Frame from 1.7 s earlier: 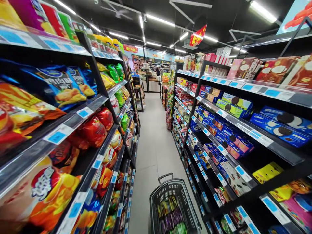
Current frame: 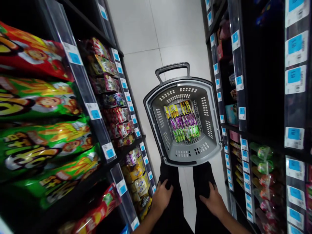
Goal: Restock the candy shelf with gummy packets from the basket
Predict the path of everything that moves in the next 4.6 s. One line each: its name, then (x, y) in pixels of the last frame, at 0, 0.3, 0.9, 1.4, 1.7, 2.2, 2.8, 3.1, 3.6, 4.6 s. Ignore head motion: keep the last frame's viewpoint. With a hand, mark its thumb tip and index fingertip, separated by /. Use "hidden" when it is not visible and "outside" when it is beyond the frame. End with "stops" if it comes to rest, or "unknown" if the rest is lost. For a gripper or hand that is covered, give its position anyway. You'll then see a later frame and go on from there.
left hand: (170, 185)/(166, 179) (171, 184)/(167, 178) (171, 183)/(167, 178) (170, 183)/(167, 178) (170, 183)/(167, 178) (166, 183)/(165, 179) (163, 185)/(163, 181) (163, 186)/(163, 181) (160, 188)/(162, 178) unknown
right hand: (203, 195)/(210, 181) (203, 192)/(210, 179) (204, 191)/(210, 178) (204, 191)/(210, 179) (204, 192)/(210, 179) (191, 151)/(190, 150) (183, 139)/(185, 136) (182, 137)/(185, 137) (203, 164)/(203, 167) unknown

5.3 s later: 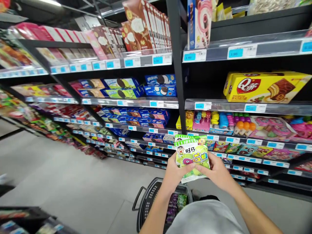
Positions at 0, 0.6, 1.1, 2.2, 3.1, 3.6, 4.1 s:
green gummy packet: (188, 155) (194, 141) (191, 140) (186, 135) (184, 147) (183, 152) (170, 169)
green gummy packet: (194, 161) (221, 143) (219, 143) (216, 141) (223, 143) (215, 152) (196, 170)
left hand: (196, 164)/(190, 154) (194, 139)/(194, 139) (193, 139)/(192, 138) (188, 137)/(185, 135) unknown
right hand: (195, 166)/(195, 156) (224, 146)/(221, 140) (222, 145)/(220, 139) (223, 140)/(217, 137) (232, 144)/(225, 141) (220, 159)/(214, 154) (202, 176)/(197, 173)

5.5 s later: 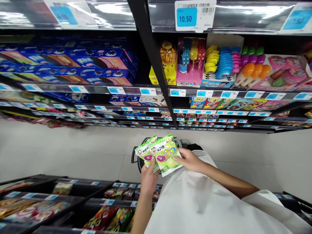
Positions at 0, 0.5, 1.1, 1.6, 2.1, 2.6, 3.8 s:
green gummy packet: (147, 153) (150, 151) (149, 157) (143, 164) (142, 162) (145, 160) (143, 166)
green gummy packet: (166, 155) (171, 155) (170, 158) (164, 163) (162, 161) (165, 159) (162, 163)
left hand: (155, 156)/(156, 153) (160, 156)/(158, 153) (157, 162)/(157, 157) (151, 168)/(151, 164) (151, 165)/(150, 162) (151, 164)/(152, 160) (144, 169)/(149, 165)
right hand: (172, 160)/(172, 158) (176, 157)/(175, 157) (174, 163)/(174, 159) (167, 169)/(167, 163) (166, 166)/(167, 161) (169, 163)/(168, 159) (166, 167)/(167, 164)

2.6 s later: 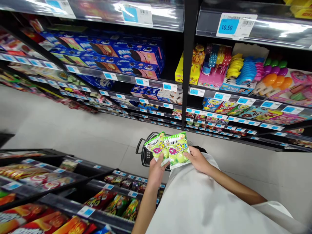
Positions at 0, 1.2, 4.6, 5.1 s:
green gummy packet: (158, 148) (155, 153) hidden (156, 68)
left hand: (164, 153)/(163, 150) (158, 156)/(160, 154) unknown

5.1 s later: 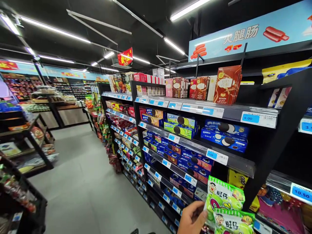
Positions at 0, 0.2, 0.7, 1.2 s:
green gummy packet: (223, 198) (219, 200) (233, 212) outside
left hand: (206, 211)/(208, 207) (203, 210)/(207, 217) (217, 226)/outside outside

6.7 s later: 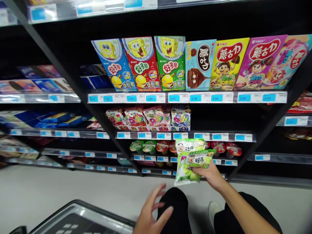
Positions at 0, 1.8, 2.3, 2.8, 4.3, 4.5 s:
green gummy packet: (189, 147) hidden hidden hidden hidden (196, 113)
green gummy packet: (193, 167) hidden hidden hidden hidden (198, 114)
left hand: (168, 207)/(165, 186) outside outside unknown

